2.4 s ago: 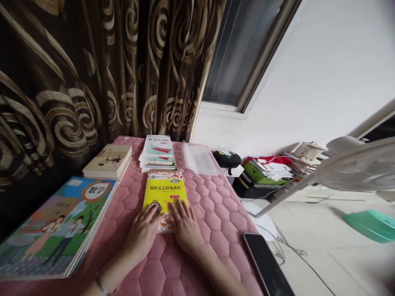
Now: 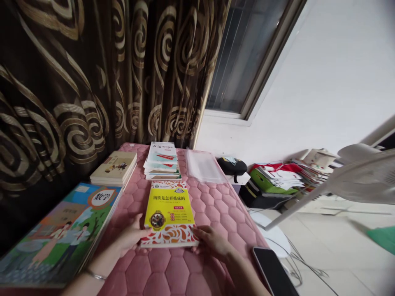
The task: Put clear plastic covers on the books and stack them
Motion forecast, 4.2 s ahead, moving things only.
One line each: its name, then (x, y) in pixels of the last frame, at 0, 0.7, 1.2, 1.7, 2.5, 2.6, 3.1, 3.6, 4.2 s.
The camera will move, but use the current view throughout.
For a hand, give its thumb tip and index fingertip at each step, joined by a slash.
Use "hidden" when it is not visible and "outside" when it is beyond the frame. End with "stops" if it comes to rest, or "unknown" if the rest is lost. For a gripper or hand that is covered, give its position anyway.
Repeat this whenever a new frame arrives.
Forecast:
yellow book with red-patterned border: (169, 211) (170, 203) (172, 193) (175, 188) (177, 220) (177, 218) (174, 184) (174, 180) (170, 191)
left hand: (156, 226)/(146, 215) (159, 199)/(158, 200) (161, 189)/(157, 185) (161, 184)/(157, 176) (153, 226)/(149, 220) (155, 223)/(150, 216) (164, 163)/(156, 157) (161, 186)/(156, 182) (158, 189)/(157, 190)
right hand: (190, 227)/(190, 235) (183, 202)/(180, 205) (187, 186)/(185, 190) (196, 190)/(193, 182) (207, 234)/(204, 220) (207, 231)/(205, 217) (196, 175)/(193, 172) (191, 187)/(190, 185) (187, 187)/(187, 190)

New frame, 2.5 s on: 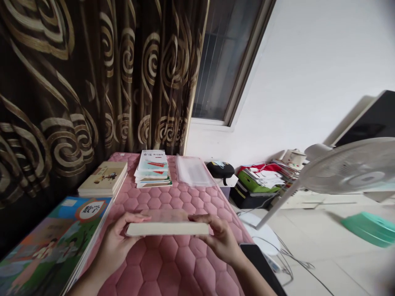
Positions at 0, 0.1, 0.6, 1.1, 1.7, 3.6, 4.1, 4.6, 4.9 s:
yellow book with red-patterned border: (168, 225) (168, 223) (164, 190) (165, 187) (161, 198) (59, 246) (56, 248) (56, 247) (61, 235)
left hand: (144, 232)/(140, 226) (145, 229)/(140, 222) (154, 171)/(146, 166) (152, 194)/(147, 189) (150, 196)/(148, 198) (38, 237)/(31, 239) (52, 230)/(42, 241) (48, 230)/(43, 231) (125, 227)/(133, 219)
right hand: (194, 234)/(192, 221) (194, 231)/(192, 219) (184, 179)/(181, 177) (180, 192)/(180, 191) (177, 193)/(177, 195) (83, 235)/(92, 235) (75, 244)/(85, 231) (77, 244)/(85, 229) (145, 228)/(137, 228)

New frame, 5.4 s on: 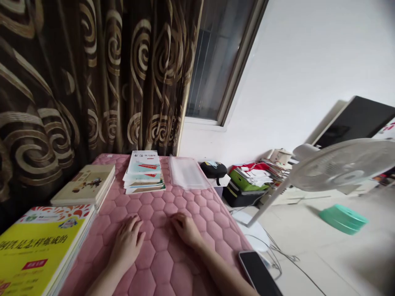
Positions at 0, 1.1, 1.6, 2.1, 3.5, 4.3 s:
clear plastic book cover: (188, 173) (184, 181) (168, 243) (172, 242) (161, 242) (160, 244)
left hand: (141, 231)/(144, 223) (139, 229)/(142, 223) (144, 234)/(142, 220) (144, 235)/(143, 222) (96, 242)/(101, 231) (145, 251)/(154, 231)
right hand: (174, 218)/(168, 219) (180, 190)/(178, 188) (175, 224)/(176, 218) (190, 219)/(191, 218) (207, 225)/(208, 219) (207, 223)/(208, 212)

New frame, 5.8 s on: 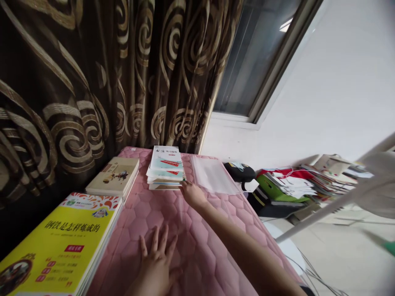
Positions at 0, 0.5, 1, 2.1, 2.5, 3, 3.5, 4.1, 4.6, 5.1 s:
white and teal calligraphy workbook: (166, 161) (164, 162) (164, 168) (197, 215) (219, 247) (219, 248) (218, 247) (221, 248) stops
left hand: (174, 268)/(175, 235) (172, 259)/(177, 238) (175, 272)/(175, 235) (175, 264)/(175, 236) (171, 259)/(174, 237) (193, 275)/(191, 243) outside/(192, 246) outside/(195, 252) outside/(194, 256) outside/(195, 256)
right hand: (180, 187)/(180, 187) (167, 171)/(167, 168) (164, 186)/(164, 184) unknown

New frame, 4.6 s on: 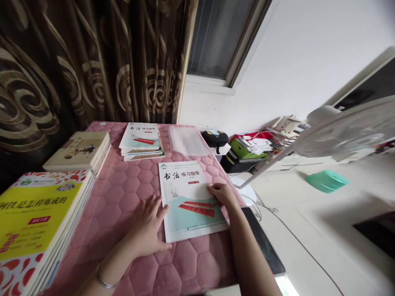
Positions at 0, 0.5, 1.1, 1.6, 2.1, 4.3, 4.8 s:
left hand: (167, 247)/(168, 207) (169, 248)/(168, 207) (170, 250)/(169, 207) (170, 249)/(168, 206) (169, 249)/(168, 206) (137, 138)/(142, 138) (149, 139)/(152, 139)

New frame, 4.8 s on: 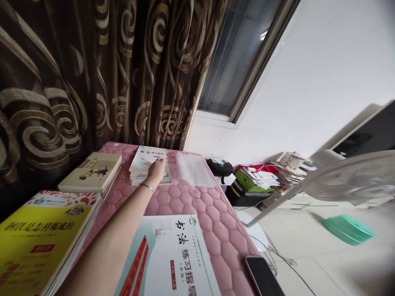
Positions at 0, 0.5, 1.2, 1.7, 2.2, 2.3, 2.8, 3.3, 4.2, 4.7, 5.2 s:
white and teal calligraphy workbook: hidden (160, 265) (161, 263) (161, 263) (159, 265) (158, 267) (160, 269) (162, 269) (165, 255) (163, 258) (164, 255)
left hand: (161, 165)/(163, 165) (168, 204)/(172, 199) outside/(156, 272) outside/(156, 275) outside/(143, 286) (134, 276)/(133, 282) (134, 259)/(123, 261) (128, 238)/(126, 237) (133, 203)/(132, 199) (126, 211)/(127, 196) (134, 214)/(131, 194)

